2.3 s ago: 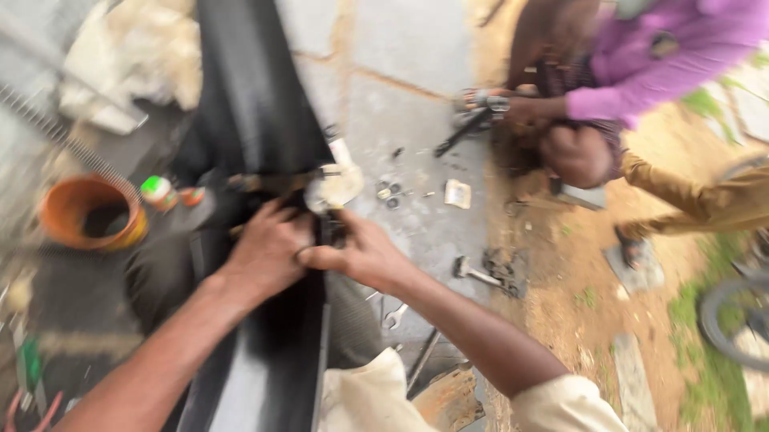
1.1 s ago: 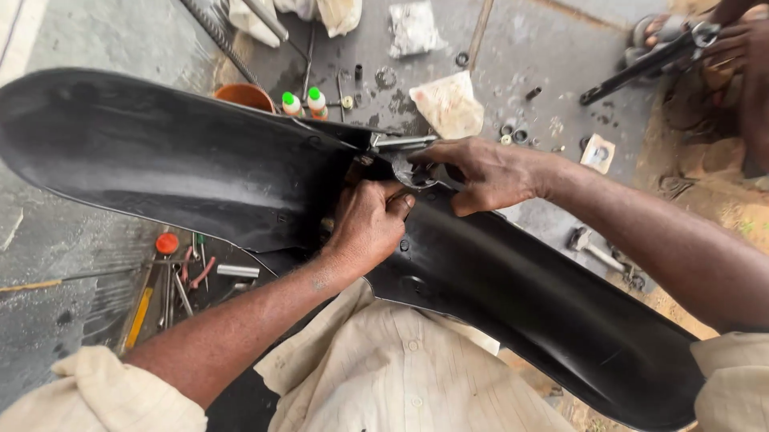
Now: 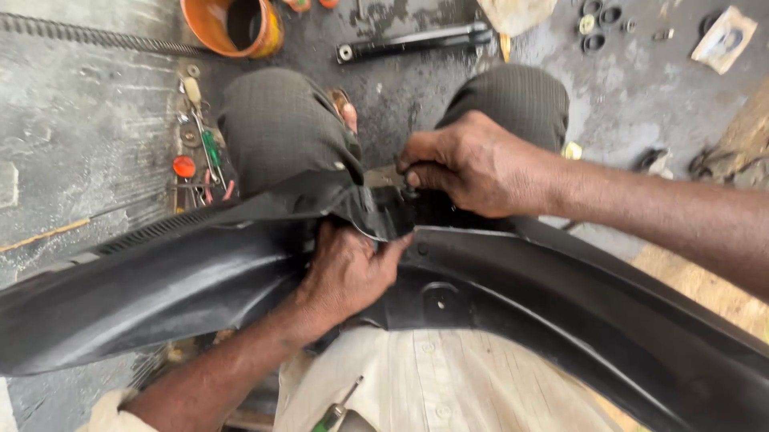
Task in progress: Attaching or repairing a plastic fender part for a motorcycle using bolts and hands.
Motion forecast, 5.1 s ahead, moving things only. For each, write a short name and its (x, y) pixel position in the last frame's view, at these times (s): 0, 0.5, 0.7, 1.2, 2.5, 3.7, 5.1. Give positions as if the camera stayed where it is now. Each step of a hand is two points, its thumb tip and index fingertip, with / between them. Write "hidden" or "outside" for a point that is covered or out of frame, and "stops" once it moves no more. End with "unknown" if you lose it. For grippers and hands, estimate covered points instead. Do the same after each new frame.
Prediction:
black plastic motorcycle fender: (390, 258) (410, 261) (405, 260) (409, 268) (375, 271) (432, 246) (416, 249)
left hand: (407, 235)/(398, 236) (408, 232)/(399, 228) (407, 220)/(397, 222) (404, 229)/(393, 229) (400, 288)/(397, 264) (394, 228)/(398, 174) (389, 232)/(390, 194)
right hand: (409, 182)/(409, 170) (406, 185)/(407, 175) (413, 179)/(406, 171) (412, 194)/(412, 171) (438, 225)/(446, 208) (421, 202)/(420, 197) (415, 215)/(420, 196)

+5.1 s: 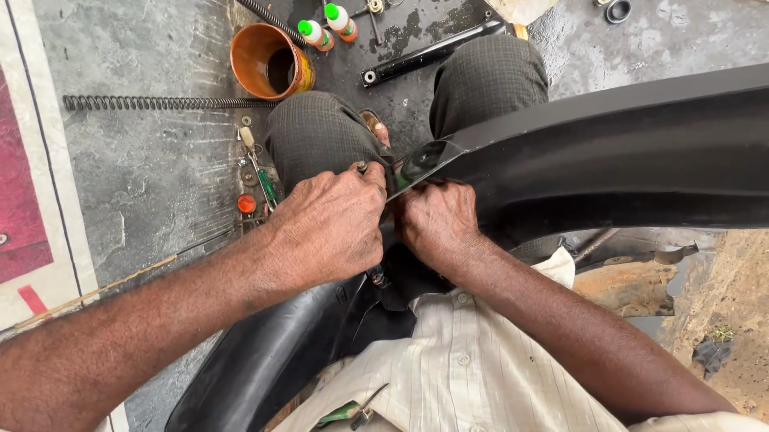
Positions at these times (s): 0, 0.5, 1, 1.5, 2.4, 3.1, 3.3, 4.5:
black plastic motorcycle fender: (399, 240) (400, 234) (406, 231) (411, 224) (413, 215) (412, 214) (410, 215) (400, 223)
left hand: (354, 226)/(353, 194) (390, 221)/(368, 153) (392, 220)/(374, 202) (385, 206)/(385, 190) (386, 205)/(395, 175) (381, 203)/(399, 181) (380, 205)/(402, 178) (361, 172)/(366, 171)

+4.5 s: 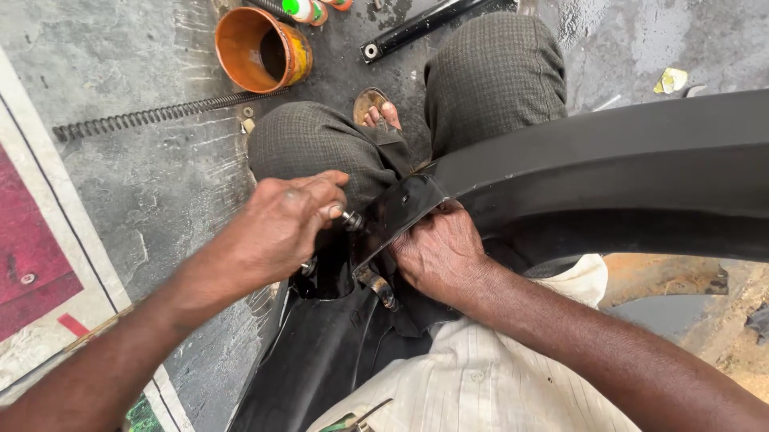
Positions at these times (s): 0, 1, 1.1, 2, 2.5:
steel bolt with washer: (350, 220) (341, 208) (346, 216) (342, 223) (345, 234)
left hand: (336, 213)/(345, 206) (335, 191)/(338, 211) (339, 191)/(340, 211) (338, 199)/(330, 215) (337, 227)/(324, 227)
right hand: (401, 247)/(386, 217) (390, 224)/(405, 219) (388, 227)/(409, 224) (389, 242)/(394, 221) (394, 238)/(381, 221)

